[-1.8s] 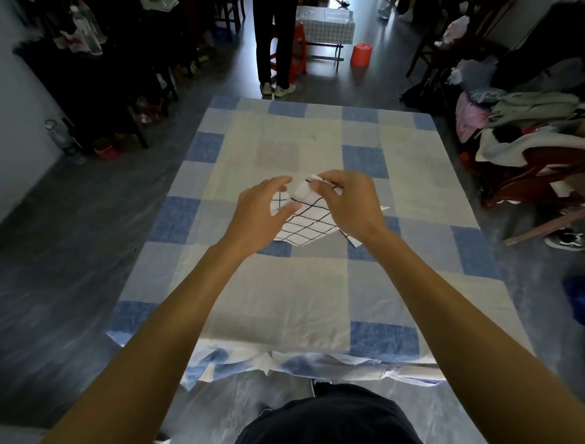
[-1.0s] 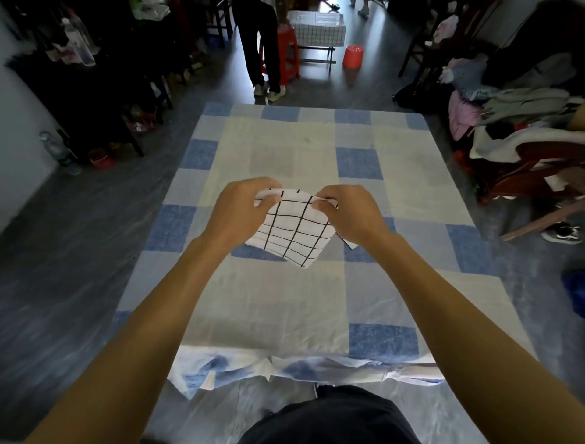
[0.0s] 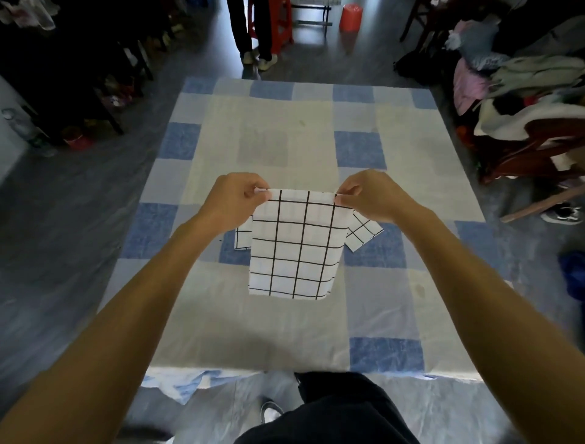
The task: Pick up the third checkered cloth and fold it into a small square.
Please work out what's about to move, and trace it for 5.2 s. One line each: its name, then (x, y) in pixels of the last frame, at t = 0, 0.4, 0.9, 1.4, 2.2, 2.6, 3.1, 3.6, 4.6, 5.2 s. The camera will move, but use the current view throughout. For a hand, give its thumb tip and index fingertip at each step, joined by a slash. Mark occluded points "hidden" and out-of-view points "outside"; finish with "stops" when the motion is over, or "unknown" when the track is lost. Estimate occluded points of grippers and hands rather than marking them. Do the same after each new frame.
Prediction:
white checkered cloth: (296, 244) (301, 214) (297, 210) (301, 211) (297, 216) (293, 228) (293, 234) (294, 235) (291, 235) (303, 235)
left hand: (268, 191)/(269, 193) (278, 176)/(277, 179) (276, 174)/(275, 176) (280, 172)/(279, 175) (273, 189)/(274, 189) (265, 223)/(265, 222) (256, 243)/(256, 243) (275, 259)/(279, 253) (288, 233)/(288, 213) (283, 237)/(276, 212)
right hand: (335, 198)/(336, 199) (334, 176)/(335, 180) (317, 206)/(326, 195) (323, 217)/(330, 214) (325, 188)/(321, 177) (325, 235)/(322, 227) (308, 257)/(313, 246) (311, 261)/(313, 247) (295, 236)/(301, 219) (276, 223)/(286, 211)

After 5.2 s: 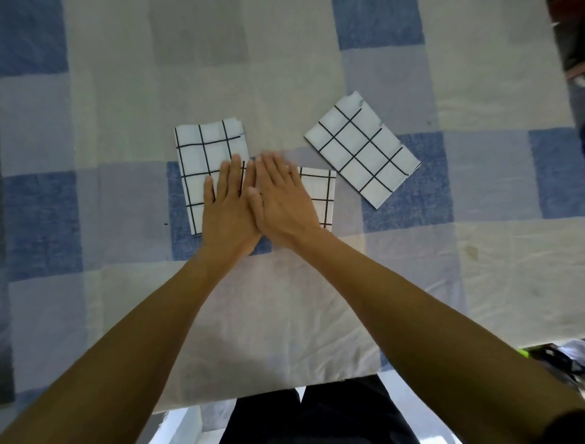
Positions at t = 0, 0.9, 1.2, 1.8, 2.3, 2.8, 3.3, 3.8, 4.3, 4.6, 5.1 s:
white checkered cloth: (297, 194) (284, 198) (283, 198) (286, 198) (285, 210) (294, 188) (317, 151) (312, 156) (318, 184) (307, 191) (304, 178)
left hand: (267, 200)/(247, 160) (266, 196)/(245, 161) (267, 195)/(245, 159) (267, 197)/(246, 160) (256, 171)/(256, 172) (253, 161)/(254, 152) (267, 165)/(253, 146) (300, 102)/(302, 100) (286, 79)/(286, 89) (279, 118)/(281, 116) (273, 116)/(272, 123)
right hand: (251, 188)/(263, 156) (302, 202)/(319, 169) (298, 190)/(316, 162) (309, 200)/(324, 169) (329, 180)/(327, 167) (336, 151)/(336, 158) (375, 113)/(365, 132) (350, 94)/(350, 86) (364, 81)/(360, 95) (335, 124)/(358, 143) (320, 112)/(330, 127)

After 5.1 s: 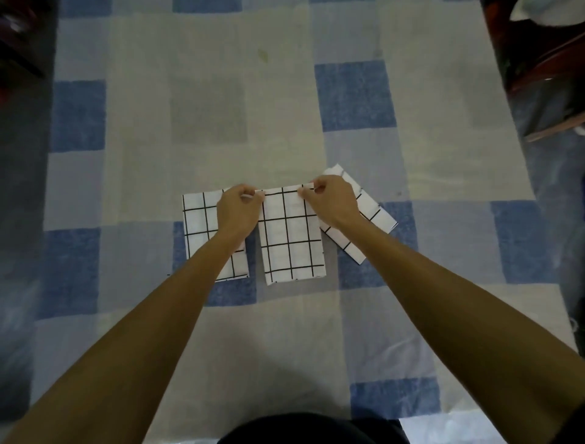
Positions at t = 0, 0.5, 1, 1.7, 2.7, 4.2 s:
white checkered cloth: (355, 214) (345, 216) (353, 221) (389, 179) (410, 212) (382, 211)
left hand: (261, 190)/(261, 194) (286, 202)/(292, 191) (349, 263)/(350, 241) (353, 165)/(355, 157) (370, 163)/(374, 165) (354, 186)/(357, 186)
right hand: (300, 187)/(309, 198) (356, 193)/(359, 189) (368, 206)/(371, 210) (434, 153)/(409, 171) (458, 173)/(457, 170) (375, 159)/(375, 157)

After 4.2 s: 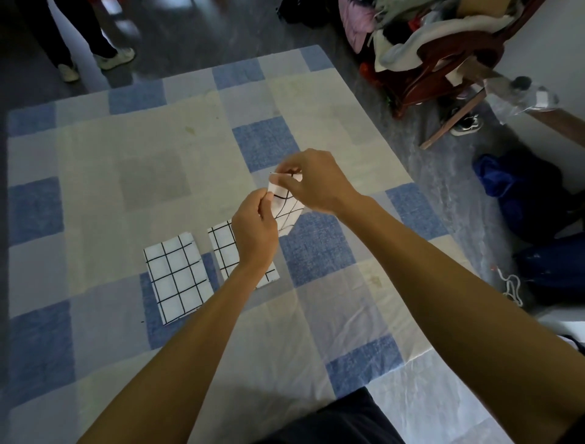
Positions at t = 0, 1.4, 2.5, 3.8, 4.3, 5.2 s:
white checkered cloth: (286, 203) (308, 220) (307, 227) stops
white checkered cloth: (178, 276) (178, 276) (178, 276) (178, 276) (177, 276) (146, 275)
left hand: (266, 194)/(270, 195) (281, 208)/(285, 218) (268, 233)/(266, 224) (185, 330)/(178, 309) (168, 324)/(167, 327) (95, 241)/(99, 256)
right hand: (269, 171)/(273, 172) (319, 191)/(328, 204) (317, 214)/(317, 199) (195, 303)/(196, 278) (199, 320)/(196, 292) (133, 237)/(153, 247)

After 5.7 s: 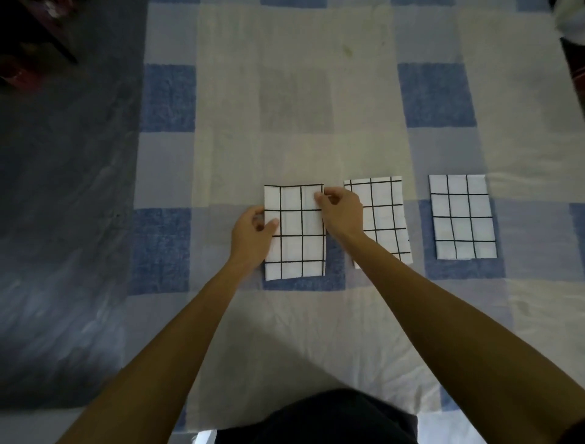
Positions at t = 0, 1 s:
white checkered cloth: (295, 231) (285, 221)
left hand: (275, 219)/(272, 213) (303, 240)/(296, 217)
right hand: (317, 191)/(315, 196) (337, 212)/(338, 203)

